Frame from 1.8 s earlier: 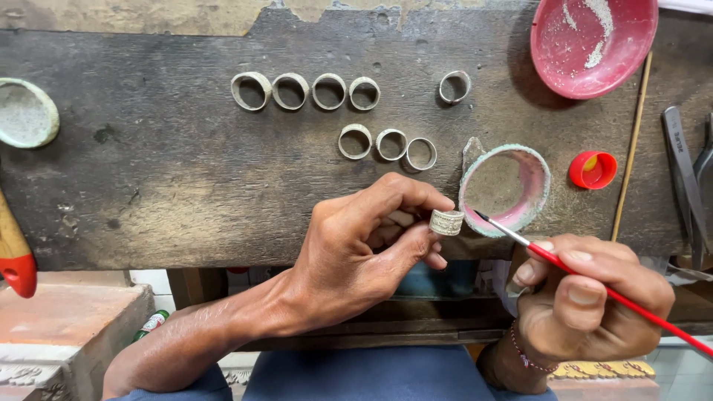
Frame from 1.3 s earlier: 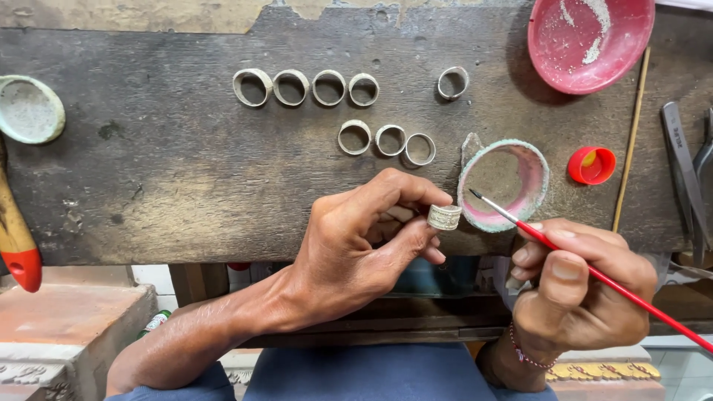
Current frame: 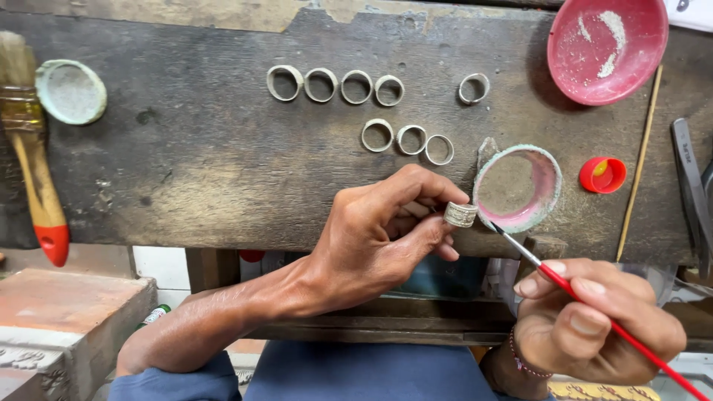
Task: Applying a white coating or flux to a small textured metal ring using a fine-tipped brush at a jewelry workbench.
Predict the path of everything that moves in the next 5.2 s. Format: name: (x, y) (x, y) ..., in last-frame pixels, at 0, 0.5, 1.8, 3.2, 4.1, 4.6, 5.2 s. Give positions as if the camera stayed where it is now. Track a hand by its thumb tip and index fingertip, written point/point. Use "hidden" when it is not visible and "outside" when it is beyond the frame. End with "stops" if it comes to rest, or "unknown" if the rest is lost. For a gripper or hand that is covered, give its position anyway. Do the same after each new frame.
fine-tipped red paintbrush: (598, 312) (587, 319) (582, 313) (602, 282) (586, 275) (599, 299) (580, 315)
right hand: (600, 309)/(596, 297) (570, 308)/(571, 293) (562, 305)/(559, 287) (578, 254)/(577, 249) (563, 249)/(566, 248) (606, 288)/(587, 285) (574, 302)/(575, 296)

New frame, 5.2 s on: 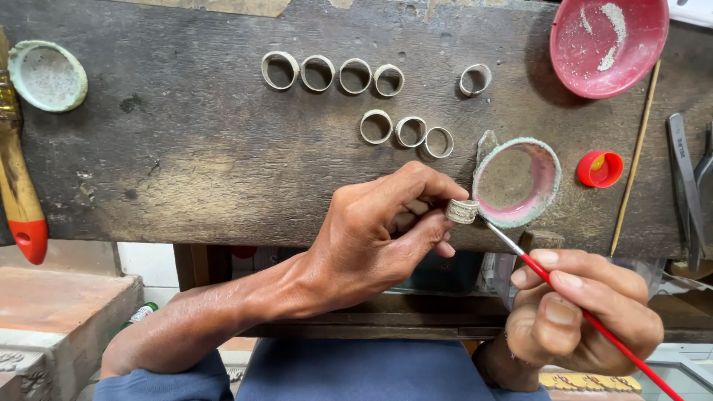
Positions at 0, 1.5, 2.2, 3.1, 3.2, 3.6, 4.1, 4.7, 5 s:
fine-tipped red paintbrush: (582, 310) (572, 304) (576, 302) (586, 311) (589, 311) (593, 314) (591, 312) (587, 312) (616, 290)
right hand: (576, 296)/(575, 290) (569, 293)/(572, 291) (574, 298)/(576, 291) (588, 315)/(586, 294) (584, 310)/(585, 292) (577, 309)/(574, 288) (570, 307)/(569, 284) (570, 307)/(568, 286) (622, 282)/(602, 267)

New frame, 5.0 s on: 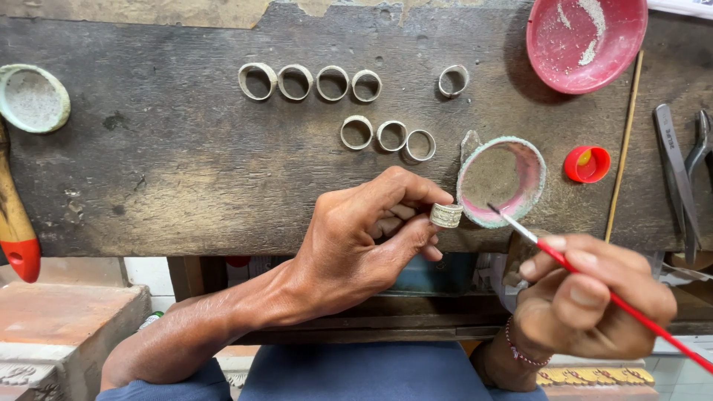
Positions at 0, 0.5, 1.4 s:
fine-tipped red paintbrush: (602, 287) (588, 264) (593, 275)
right hand: (606, 279)/(588, 264) (565, 237)/(564, 233) (605, 277)/(590, 264)

